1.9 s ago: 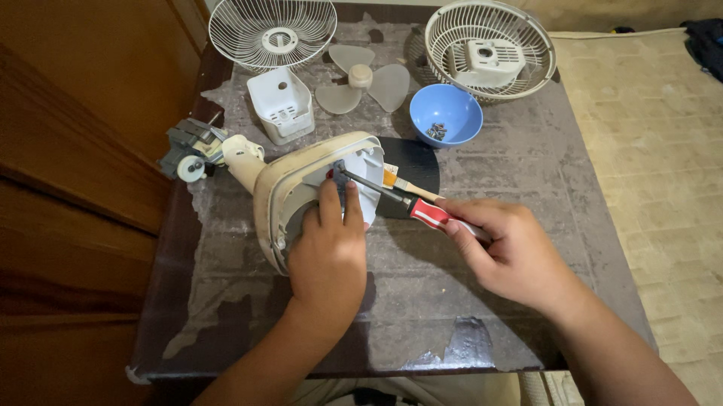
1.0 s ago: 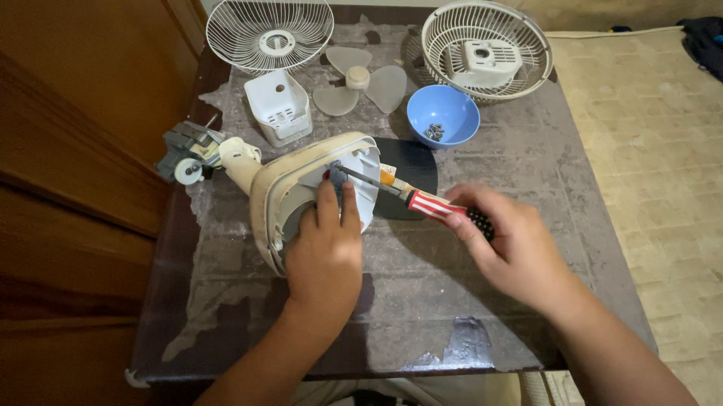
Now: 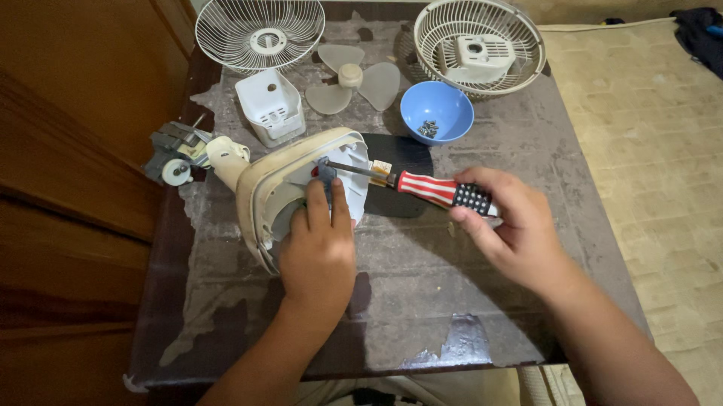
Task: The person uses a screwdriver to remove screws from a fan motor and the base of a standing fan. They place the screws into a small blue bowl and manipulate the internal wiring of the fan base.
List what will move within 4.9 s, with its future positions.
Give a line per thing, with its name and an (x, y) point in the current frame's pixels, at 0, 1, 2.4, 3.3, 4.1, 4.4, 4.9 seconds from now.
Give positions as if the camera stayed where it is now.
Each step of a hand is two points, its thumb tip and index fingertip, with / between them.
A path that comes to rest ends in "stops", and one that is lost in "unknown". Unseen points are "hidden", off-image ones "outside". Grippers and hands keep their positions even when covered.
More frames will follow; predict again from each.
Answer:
screwdriver with American flag handle: (416, 185) (413, 180) (401, 184) (401, 178) (401, 168) (398, 177) (399, 174)
white fan base with attached motor: (293, 195) (297, 198) (292, 189) (292, 186) (294, 176) stops
small metal screw: (324, 162) (318, 160) (317, 154) (317, 151) (316, 143) stops
left hand: (344, 219)/(332, 181) (290, 209)/(285, 154) (287, 181)/(267, 132) (285, 178)/(263, 142) (290, 177)/(271, 145) stops
right hand: (454, 212)/(462, 179) (465, 211)/(480, 173) (452, 222)/(466, 194) (452, 220)/(465, 185) (455, 204)/(468, 163) (445, 217)/(462, 172) (449, 217)/(469, 178)

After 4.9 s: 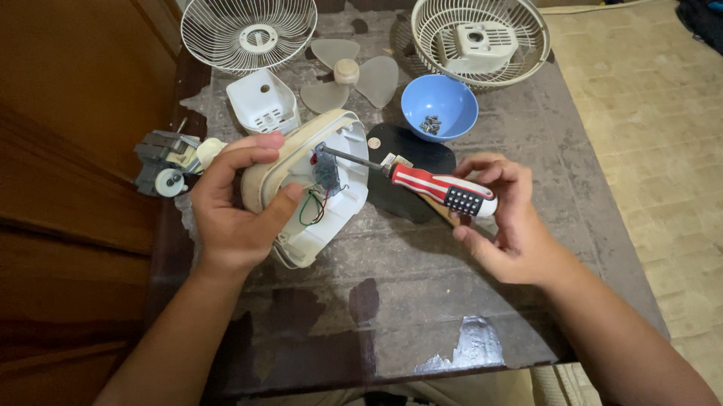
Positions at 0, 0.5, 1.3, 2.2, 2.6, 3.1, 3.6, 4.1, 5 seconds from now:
right hand: (463, 220)/(484, 179) (455, 217)/(462, 188) (456, 210)/(458, 176) (458, 194)/(463, 157) (451, 201)/(461, 171) (453, 199)/(468, 162) (441, 206)/(443, 167) (446, 184)/(446, 167) (437, 213)/(441, 171)

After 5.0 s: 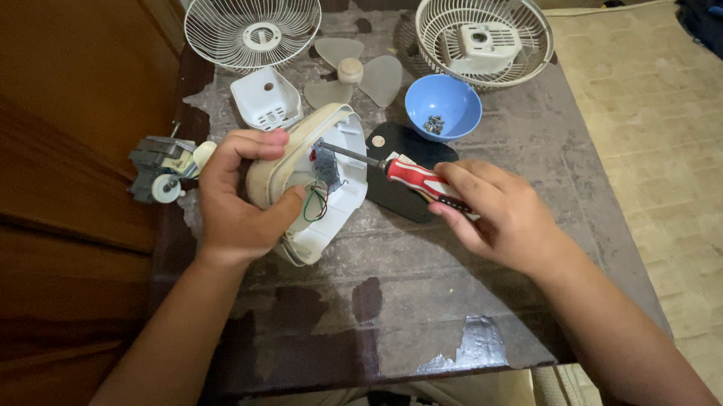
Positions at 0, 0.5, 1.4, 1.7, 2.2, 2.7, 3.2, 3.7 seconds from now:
screwdriver with American flag handle: (403, 171) (422, 167) (502, 114) (507, 113) (512, 113) (524, 124) (497, 172) (487, 186)
small metal screw: (320, 143) (329, 148) (438, 113) (439, 107) (445, 111) (426, 125) (384, 204) (376, 224)
left hand: (297, 186)/(276, 154) (301, 186)/(280, 153) (308, 180)/(284, 154) (306, 181)/(283, 152) (306, 184)/(283, 152) (316, 202)/(292, 174) (376, 243)/(363, 181) (373, 234)/(384, 224)
right hand: (437, 211)/(441, 169) (461, 198)/(469, 158) (524, 122)/(547, 101) (532, 118)/(554, 99) (534, 117)/(558, 98) (570, 126)/(587, 110) (570, 157)/(556, 141) (551, 174)/(542, 151)

